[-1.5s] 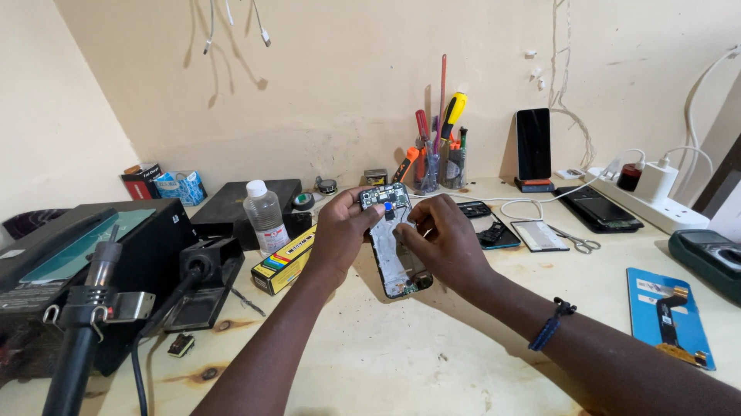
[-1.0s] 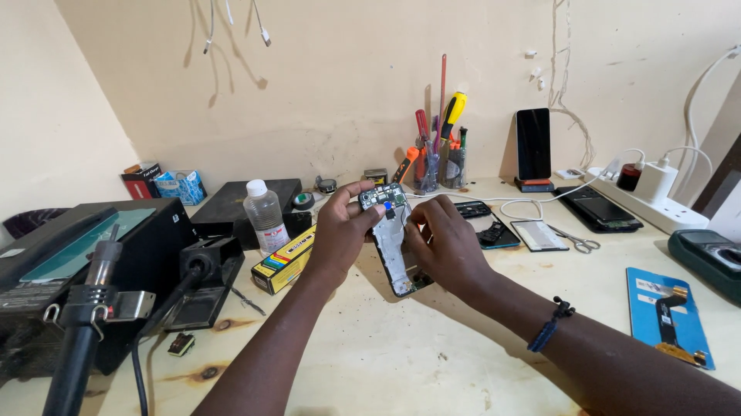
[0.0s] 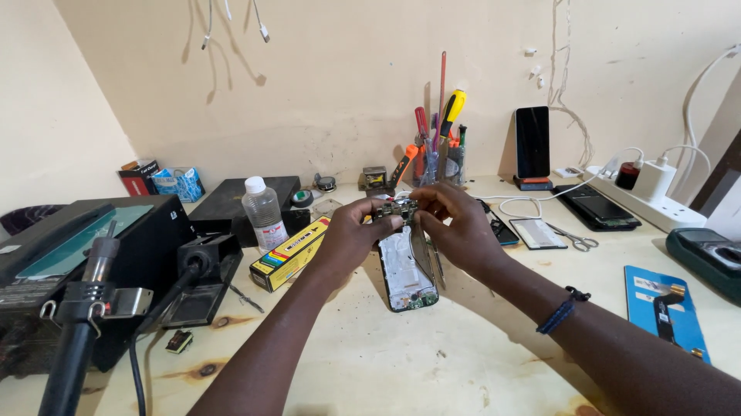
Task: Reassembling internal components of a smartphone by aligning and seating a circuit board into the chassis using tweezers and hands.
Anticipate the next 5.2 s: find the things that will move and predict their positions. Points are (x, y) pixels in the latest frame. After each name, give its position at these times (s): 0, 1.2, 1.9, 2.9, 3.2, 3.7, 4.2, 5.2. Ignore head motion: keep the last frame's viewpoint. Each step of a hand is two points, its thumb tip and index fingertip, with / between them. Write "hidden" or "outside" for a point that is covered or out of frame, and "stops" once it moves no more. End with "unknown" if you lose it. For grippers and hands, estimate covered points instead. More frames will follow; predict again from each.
left hand: (404, 220)/(401, 207) (396, 206)/(394, 204) (396, 207)/(390, 198) (389, 223)/(390, 200) (380, 238)/(387, 199) (385, 230)/(394, 197) (386, 208)/(394, 195) (389, 205)/(391, 199)
right hand: (417, 217)/(411, 194) (417, 215)/(413, 211) (420, 212)/(413, 206) (417, 221)/(407, 201) (418, 217)/(408, 198) (416, 217)/(406, 198) (413, 220)/(407, 201) (406, 224)/(403, 207)

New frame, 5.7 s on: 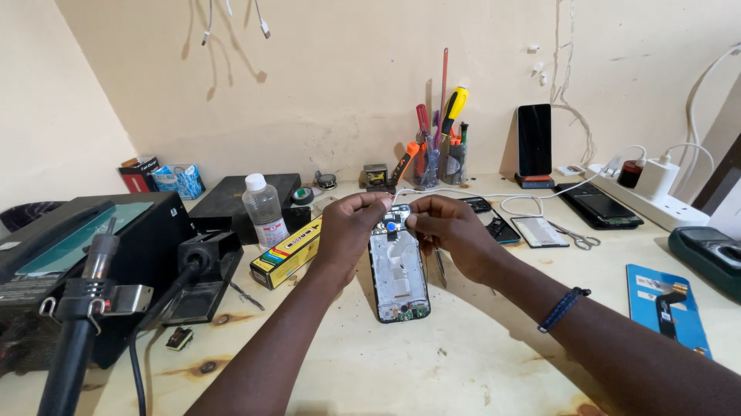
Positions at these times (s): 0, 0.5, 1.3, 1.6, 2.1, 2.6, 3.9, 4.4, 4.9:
open smartphone chassis: (398, 267) (402, 261) (397, 255) (397, 256) (395, 254) (391, 248) (390, 245) (388, 243) (386, 239)
phone circuit board: (393, 218) (395, 212) (391, 208) (391, 207) (388, 206) (383, 201) (379, 198) (376, 195) (373, 193)
left hand: (390, 203)/(393, 195) (393, 222)/(393, 205) (389, 215)/(389, 195) (388, 215)/(388, 195) (387, 214)/(387, 193) (380, 209)/(379, 187) (379, 205)/(373, 181) (374, 203)/(370, 182) (369, 202)/(364, 182)
right hand: (410, 220)/(402, 214) (413, 215)/(409, 213) (416, 219)/(402, 202) (414, 218)/(401, 202) (410, 223)/(400, 200) (405, 223)/(395, 199) (406, 231)/(394, 212) (404, 238)/(391, 207) (405, 241)/(390, 204)

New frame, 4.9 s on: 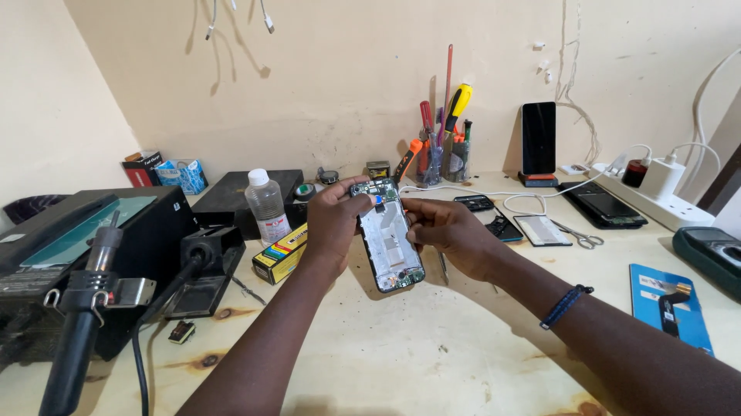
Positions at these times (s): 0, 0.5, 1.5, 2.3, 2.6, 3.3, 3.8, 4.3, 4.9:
left hand: (371, 199)/(366, 179) (368, 195)/(362, 175) (372, 195)/(367, 173) (381, 198)/(375, 177) (410, 207)/(396, 192) (408, 215)/(392, 197) (407, 215)/(390, 197) (404, 215)/(388, 198) (401, 216)/(386, 203)
right hand: (407, 239)/(392, 202) (402, 246)/(393, 201) (408, 230)/(393, 215) (412, 216)/(401, 223) (407, 214)/(399, 221) (401, 218)/(392, 224) stops

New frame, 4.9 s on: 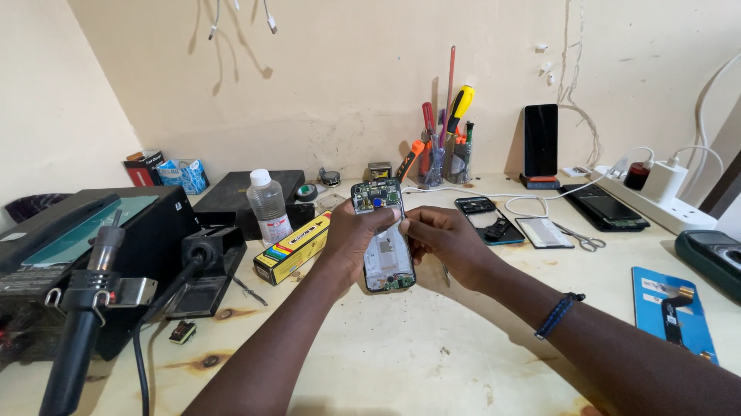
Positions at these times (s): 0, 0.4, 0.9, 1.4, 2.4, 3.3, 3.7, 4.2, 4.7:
open smartphone chassis: (384, 238) (381, 237) (377, 240) (380, 242) (382, 240) (372, 236) (366, 237) (371, 242) (371, 241)
phone circuit board: (376, 195) (370, 195) (370, 201) (373, 200) (373, 197) (361, 193) (355, 195) (361, 201) (362, 199)
metal tweezers: (447, 274) (447, 274) hidden hidden hidden (442, 260) (432, 233) (424, 208) (425, 213)
left hand: (404, 217)/(389, 204) (398, 214)/(385, 202) (399, 221)/(385, 209) (400, 220)/(385, 206) (401, 215)/(384, 202) (388, 212)/(372, 198) (389, 213)/(370, 198) (387, 222)/(370, 207) (385, 221)/(371, 206)
right hand: (403, 223)/(392, 227) (395, 219)/(388, 224) (398, 228)/(386, 236) (399, 227)/(390, 235) (402, 224)/(391, 231) (432, 228)/(440, 237) (429, 241)/(437, 253) (405, 226)/(404, 215) (399, 229)/(399, 217)

